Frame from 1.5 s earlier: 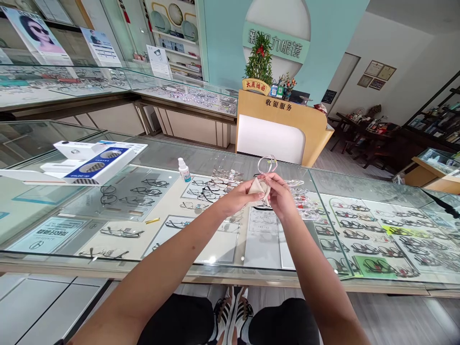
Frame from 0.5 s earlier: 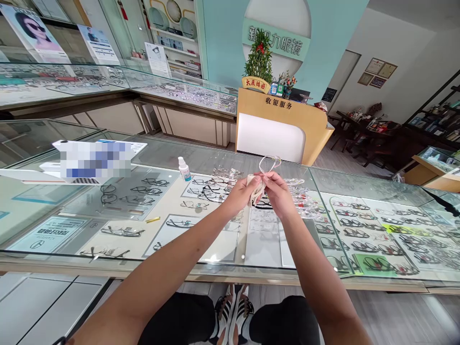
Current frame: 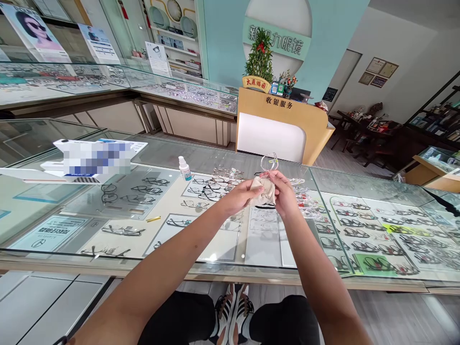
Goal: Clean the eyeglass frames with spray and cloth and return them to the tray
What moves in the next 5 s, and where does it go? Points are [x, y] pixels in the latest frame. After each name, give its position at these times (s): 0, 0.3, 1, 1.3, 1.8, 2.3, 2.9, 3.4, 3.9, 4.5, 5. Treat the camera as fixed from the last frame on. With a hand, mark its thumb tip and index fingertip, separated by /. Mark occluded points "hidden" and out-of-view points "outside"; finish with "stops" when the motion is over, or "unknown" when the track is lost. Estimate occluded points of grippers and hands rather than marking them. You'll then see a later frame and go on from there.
clear pinkish eyeglasses: [268, 171] [269, 171] [269, 171] [269, 171] [281, 167] [283, 166] [286, 167] [289, 166] [290, 166] [268, 182] [265, 181]
beige cleaning cloth: [263, 190] [260, 188] [259, 192] [255, 188] [265, 191] [264, 194] [275, 179] [277, 188] [270, 244] stops
left hand: [266, 187]/[267, 186] [270, 190]/[268, 190] [264, 181]/[264, 192] [263, 175]/[262, 190] [263, 178]/[262, 192] [264, 181]/[261, 193] [268, 191]/[277, 172] [268, 195]/[283, 190] [275, 233]/[277, 235] [266, 193]/[261, 159] [261, 181]/[253, 160]
right hand: [270, 173]/[266, 178] [267, 174]/[266, 179] [267, 174]/[266, 180] [263, 177]/[262, 181] [284, 168]/[282, 171] [286, 167]/[284, 172] [282, 170]/[281, 172] [285, 169]/[285, 172] [293, 168]/[291, 172] [277, 190]/[277, 191] [296, 180]/[274, 179]

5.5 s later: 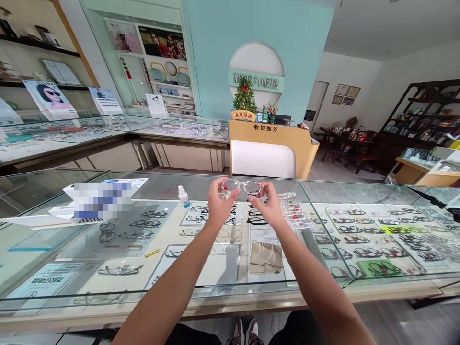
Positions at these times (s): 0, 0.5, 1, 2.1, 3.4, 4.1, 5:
clear pinkish eyeglasses: [241, 186] [251, 161] [273, 147] [268, 146] stops
left hand: [238, 188]/[228, 180] [242, 168]/[232, 159] [260, 155]/[249, 137] [256, 154]/[243, 136] [252, 151]/[241, 138] [254, 153]/[237, 139] [255, 154]/[239, 141]
right hand: [249, 196]/[256, 186] [258, 169]/[272, 159] [281, 157]/[297, 149] [277, 155]/[292, 142] [286, 156]/[293, 142] stops

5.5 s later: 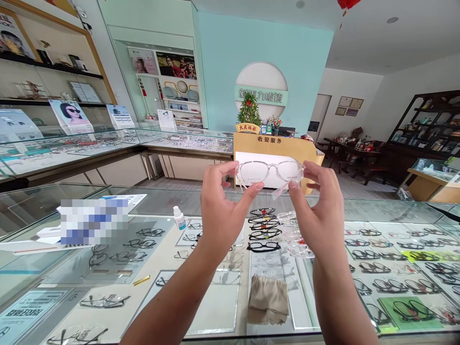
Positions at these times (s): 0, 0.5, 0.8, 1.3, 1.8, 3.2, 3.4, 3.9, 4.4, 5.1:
left hand: [258, 182]/[239, 165] [259, 183]/[238, 165] [258, 182]/[238, 163] [256, 182]/[240, 160] [258, 182]/[235, 159] [257, 181]/[236, 159] [257, 182]/[237, 159] [258, 184]/[239, 160] [261, 185]/[243, 162] [269, 189]/[258, 163]
right hand: [293, 184]/[300, 165] [293, 184]/[299, 165] [286, 187]/[298, 163] [286, 187]/[299, 165] [282, 187]/[292, 166] [313, 171]/[308, 166] [308, 169]/[300, 168] [307, 170]/[296, 170] [314, 170]/[296, 173] [295, 181]/[291, 176]

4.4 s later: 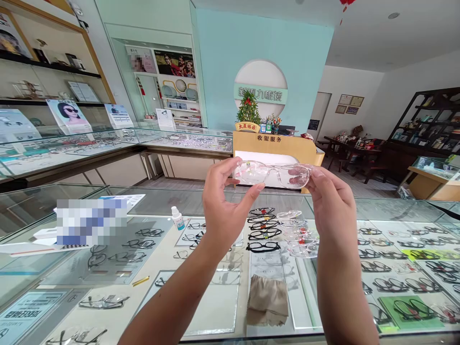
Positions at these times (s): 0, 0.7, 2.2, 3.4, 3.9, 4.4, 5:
clear pinkish eyeglasses: [273, 173] [269, 177] [270, 175] [285, 202] [289, 208] [294, 203] [295, 206]
left hand: [259, 185]/[241, 161] [267, 189]/[255, 162] [269, 190]/[273, 191] [277, 206]/[277, 207] [285, 208]/[281, 210] [290, 203]/[289, 203] [292, 207]/[289, 206]
right hand: [313, 170]/[295, 173] [294, 181]/[290, 176] [277, 186]/[273, 186] [338, 201]/[340, 210] unknown

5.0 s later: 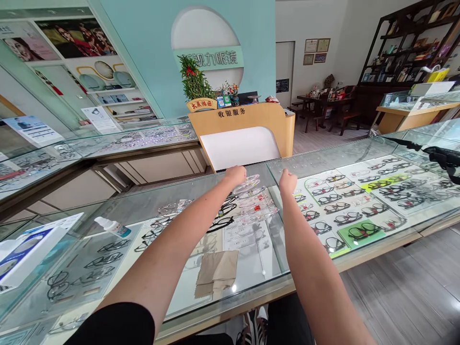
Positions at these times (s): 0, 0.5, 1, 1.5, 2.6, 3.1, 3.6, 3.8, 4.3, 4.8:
black eyeglasses: [221, 224] [221, 224] [221, 224] [224, 224] [199, 203] [199, 202] [200, 206] [200, 205] [202, 203] [204, 203]
left hand: [247, 180]/[245, 180] [214, 204]/[215, 207] [166, 254]/[171, 256] [214, 230]/[216, 227] [189, 210]/[193, 211] [191, 211]/[196, 209] unknown
right hand: [286, 170]/[280, 176] [286, 173]/[285, 177] [217, 190]/[227, 199] [225, 191]/[232, 200] [185, 213]/[201, 215] [193, 213]/[204, 214] [195, 215]/[205, 217] [194, 215]/[205, 218] [205, 202]/[209, 202] [207, 200]/[212, 194]

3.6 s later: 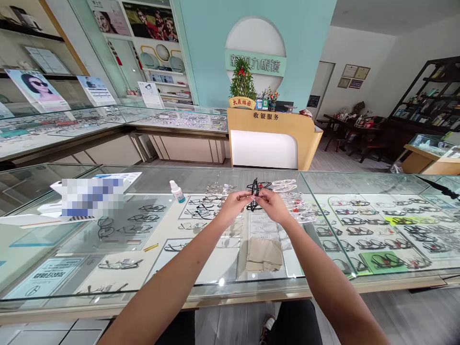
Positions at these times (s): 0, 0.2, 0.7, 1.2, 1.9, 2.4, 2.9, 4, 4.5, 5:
black eyeglasses: [254, 192] [255, 191] [256, 190] [259, 191] [258, 182] [259, 183] [263, 190] [268, 184] stops
small spray bottle: [177, 192] [177, 192] [177, 192] [177, 192] [177, 192] [177, 192] [177, 192] [174, 189] [178, 191] [187, 180]
right hand: [256, 198]/[263, 203] [256, 198]/[262, 203] [265, 189]/[264, 191] [269, 188]/[271, 184] [265, 190]/[268, 192] [270, 189]/[276, 184] [254, 201]/[251, 188] [259, 194]/[258, 193] [262, 194]/[261, 197] [264, 192]/[263, 195]

